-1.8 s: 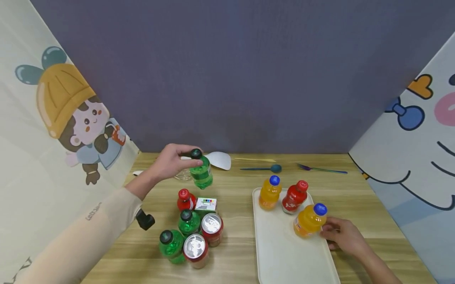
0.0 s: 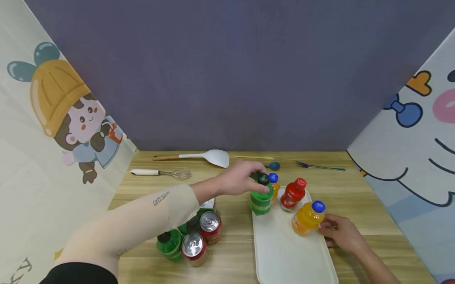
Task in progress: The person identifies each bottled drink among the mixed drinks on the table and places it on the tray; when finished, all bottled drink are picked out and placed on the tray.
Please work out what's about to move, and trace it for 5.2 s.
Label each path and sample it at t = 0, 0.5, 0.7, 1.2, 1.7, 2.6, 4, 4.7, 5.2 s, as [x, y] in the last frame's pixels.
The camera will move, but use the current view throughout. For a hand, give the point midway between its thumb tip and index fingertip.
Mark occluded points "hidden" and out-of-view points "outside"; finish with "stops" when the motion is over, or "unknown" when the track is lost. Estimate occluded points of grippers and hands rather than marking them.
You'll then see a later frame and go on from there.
small green soda bottle: [261, 196] [272, 209] [274, 212] [277, 219] stops
left hand: [271, 187] [282, 203] [285, 207] [290, 215] [290, 216] [287, 208] [193, 184] [189, 199] [188, 200]

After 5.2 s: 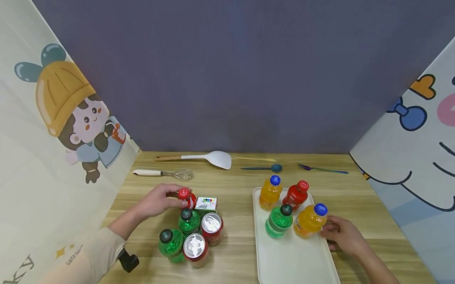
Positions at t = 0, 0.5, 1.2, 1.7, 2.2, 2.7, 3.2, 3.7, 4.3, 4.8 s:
red cola bottle: [187, 199] [186, 199] [182, 188] [183, 181] [199, 176] [235, 199] [262, 225] [274, 248] [279, 251] [278, 247]
left hand: [190, 200] [189, 200] [181, 180] [182, 169] [200, 165] [241, 189] [273, 220] [287, 247] [291, 251] [289, 247]

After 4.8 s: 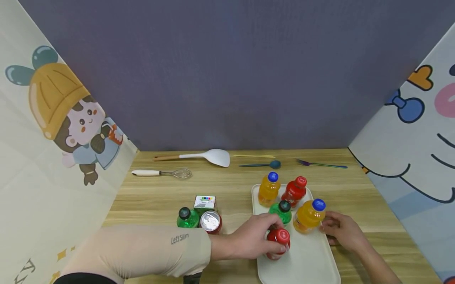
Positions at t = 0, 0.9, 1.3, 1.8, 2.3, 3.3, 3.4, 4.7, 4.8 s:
green soda bottle with black cap: [188, 219] [188, 219] [188, 219] [188, 219] [188, 219] [187, 220] [187, 219] [184, 214] [182, 210]
left hand: [288, 243] [273, 218] [245, 195] [205, 182] [189, 207] [191, 220] [192, 220] [180, 208] [178, 204]

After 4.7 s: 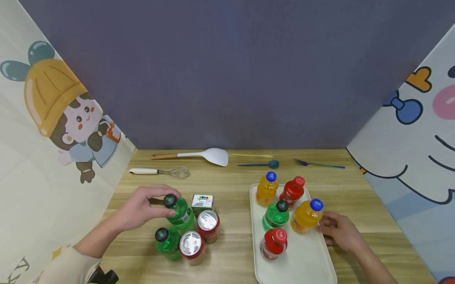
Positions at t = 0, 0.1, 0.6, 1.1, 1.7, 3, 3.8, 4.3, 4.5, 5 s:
green soda bottle with black cap: [180, 214] [178, 210] [183, 192] [229, 188] [284, 203] [314, 241] [308, 249] stops
left hand: [178, 207] [175, 203] [180, 183] [232, 176] [299, 192] [332, 239] [325, 250] [333, 244] [331, 240] [301, 221]

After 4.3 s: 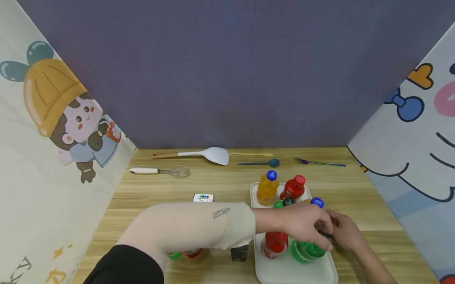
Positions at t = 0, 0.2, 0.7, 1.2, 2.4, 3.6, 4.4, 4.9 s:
green soda bottle with black cap: [175, 256] [175, 256] [175, 256] [175, 256] [175, 256] [161, 246] [160, 242] [147, 227]
left hand: [334, 243] [332, 238] [302, 220] [249, 202] [160, 225] [168, 238] [164, 234] [150, 220]

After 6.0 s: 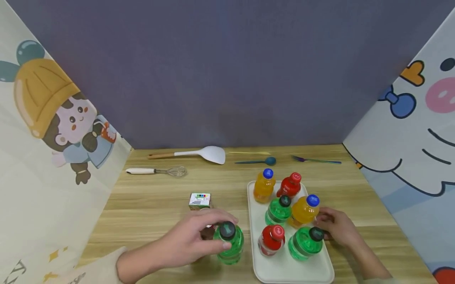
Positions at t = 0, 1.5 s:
green soda bottle with black cap: [228, 241] [278, 261]
left hand: [236, 237] [293, 263]

